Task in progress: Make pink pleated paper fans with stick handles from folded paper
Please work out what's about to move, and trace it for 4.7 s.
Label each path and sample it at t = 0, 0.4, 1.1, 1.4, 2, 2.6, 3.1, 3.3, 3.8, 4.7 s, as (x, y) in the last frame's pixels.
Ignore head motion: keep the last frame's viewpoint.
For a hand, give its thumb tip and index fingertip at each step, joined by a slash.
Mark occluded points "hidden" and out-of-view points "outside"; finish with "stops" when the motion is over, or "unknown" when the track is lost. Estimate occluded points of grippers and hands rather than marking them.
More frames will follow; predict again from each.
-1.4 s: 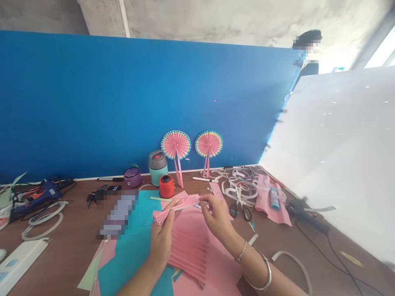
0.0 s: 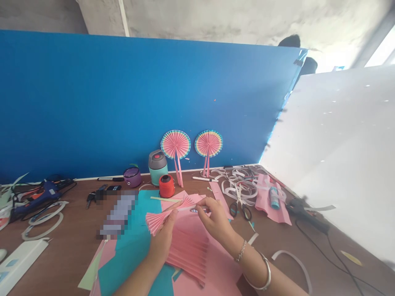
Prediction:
pink pleated paper strip: (174, 212) (178, 219) (166, 209) (173, 210) (177, 211) (182, 208) (181, 210) (183, 211) (185, 209) (188, 212)
thin white tape roll: (199, 210) (197, 213) (202, 201) (204, 196) stops
left hand: (175, 209)/(177, 201) (184, 220)/(186, 207) (170, 205)/(174, 201) (176, 205)/(181, 204) (168, 201)/(172, 202) (167, 201)/(167, 204) (178, 206)/(181, 211) (180, 207)/(184, 213) (184, 211)/(185, 204) (187, 214)/(190, 209)

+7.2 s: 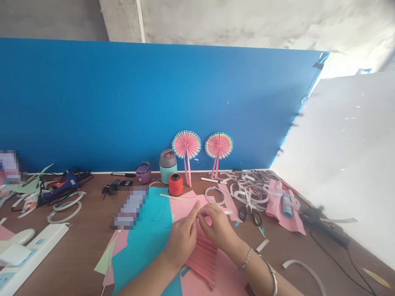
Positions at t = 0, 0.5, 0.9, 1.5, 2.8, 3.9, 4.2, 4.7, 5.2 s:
pink pleated paper strip: (199, 215) (197, 214) (197, 214) (197, 213) (184, 185) (190, 192) (199, 197) (201, 198) (202, 200)
pink pleated paper sheet: (200, 256) (200, 256) (200, 256) (200, 256) (200, 256) (193, 227) (196, 219) (197, 221) (186, 226)
left hand: (194, 221)/(199, 202) (195, 219)/(198, 201) (195, 217)/(195, 198) (194, 216)/(194, 198) (167, 194)/(167, 191) (176, 197)/(175, 193) (184, 203)/(184, 198) (185, 205)/(186, 199) (187, 211)/(186, 202)
right hand: (202, 215)/(201, 221) (202, 215)/(200, 219) (202, 217)/(201, 221) (202, 215)/(199, 217) (233, 188)/(229, 193) (202, 232)/(188, 220) (205, 225)/(193, 206) (203, 229)/(197, 211) (196, 238)/(185, 214)

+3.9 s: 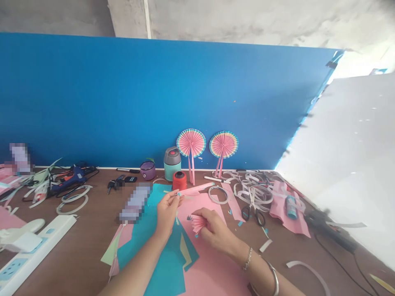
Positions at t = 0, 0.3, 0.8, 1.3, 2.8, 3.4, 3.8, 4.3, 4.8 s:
pink pleated paper strip: (194, 190) (203, 195) (205, 196) (206, 198) stops
pink pleated paper sheet: (199, 224) (204, 216) (204, 218) (193, 222) (199, 227) (196, 230) (196, 224) (197, 220) (208, 207)
left hand: (180, 194)/(179, 191) (189, 200)/(188, 195) (189, 202)/(190, 197) (191, 209)/(190, 199) (192, 204)/(192, 200) (192, 205)/(192, 200) (191, 204)/(191, 200) (190, 202)/(190, 198) (192, 207)/(194, 201)
right hand: (205, 229)/(192, 217) (209, 223)/(197, 204) (207, 227)/(201, 209) (199, 235)/(189, 211) (196, 241)/(191, 223) (189, 242)/(193, 238) (193, 234)/(192, 231) (202, 222)/(196, 228) (206, 214)/(200, 218)

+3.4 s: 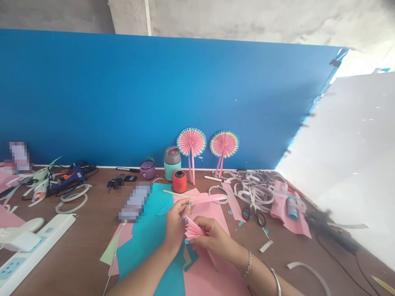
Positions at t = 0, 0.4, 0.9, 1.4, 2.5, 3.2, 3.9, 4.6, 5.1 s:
pink pleated paper sheet: (196, 231) (196, 224) (197, 221) (208, 208) (207, 209) stops
left hand: (192, 204)/(192, 200) (191, 203)/(191, 200) (190, 202)/(190, 198) (192, 207)/(194, 201) (192, 205)/(192, 199) (197, 211)/(202, 204) (197, 214)/(204, 204) stops
right hand: (188, 242)/(193, 238) (193, 234)/(192, 231) (202, 222)/(196, 228) (206, 214)/(200, 218) (207, 212)/(199, 214) (208, 210)/(202, 214) stops

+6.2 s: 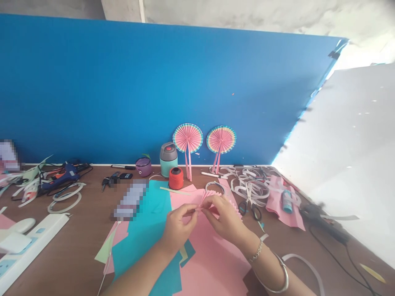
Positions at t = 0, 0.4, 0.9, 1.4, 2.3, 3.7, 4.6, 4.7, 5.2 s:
pink pleated paper sheet: (202, 208) (203, 208) (202, 205) (204, 206) (200, 208) (198, 204) (198, 207) (198, 207) (192, 213)
left hand: (196, 213)/(201, 208) (196, 212)/(200, 207) (193, 210)/(197, 206) (193, 214)/(199, 208) (193, 212)/(194, 200) (191, 204)/(192, 198) (193, 209)/(194, 203) (193, 209)/(194, 202) (201, 215)/(201, 207)
right hand: (205, 208)/(205, 210) (205, 207)/(204, 209) (208, 205)/(206, 202) (211, 207)/(200, 199) (208, 205)/(205, 208) (210, 203)/(206, 200) (208, 204)/(204, 205) (208, 203)/(205, 205) (204, 209)/(201, 211)

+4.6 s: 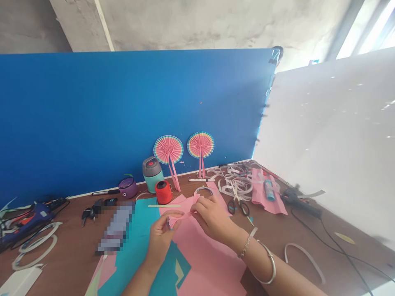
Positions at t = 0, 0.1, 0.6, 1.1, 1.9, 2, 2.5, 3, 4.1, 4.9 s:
pink pleated paper strip: (186, 213) (186, 213) (183, 218) (181, 214) (180, 212) (180, 212) (176, 211) stops
pink pleated paper sheet: (186, 218) (186, 218) (181, 225) (178, 222) (178, 220) (177, 220) (174, 220) stops
left hand: (181, 221)/(182, 214) (181, 221)/(182, 214) (189, 225)/(189, 217) (187, 221)/(186, 215) (183, 221)/(184, 213) (182, 220)/(184, 213) (180, 218)/(180, 210) (176, 217)/(176, 207) (179, 220)/(180, 213) (178, 216)/(181, 209)
right hand: (196, 212)/(193, 214) (196, 211)/(193, 214) (193, 218)/(190, 221) (200, 218)/(191, 214) (200, 213)/(196, 215) (199, 213)/(196, 215) (196, 214)/(194, 218) (198, 208)/(196, 211) (196, 207)/(197, 209) (192, 223)/(187, 215)

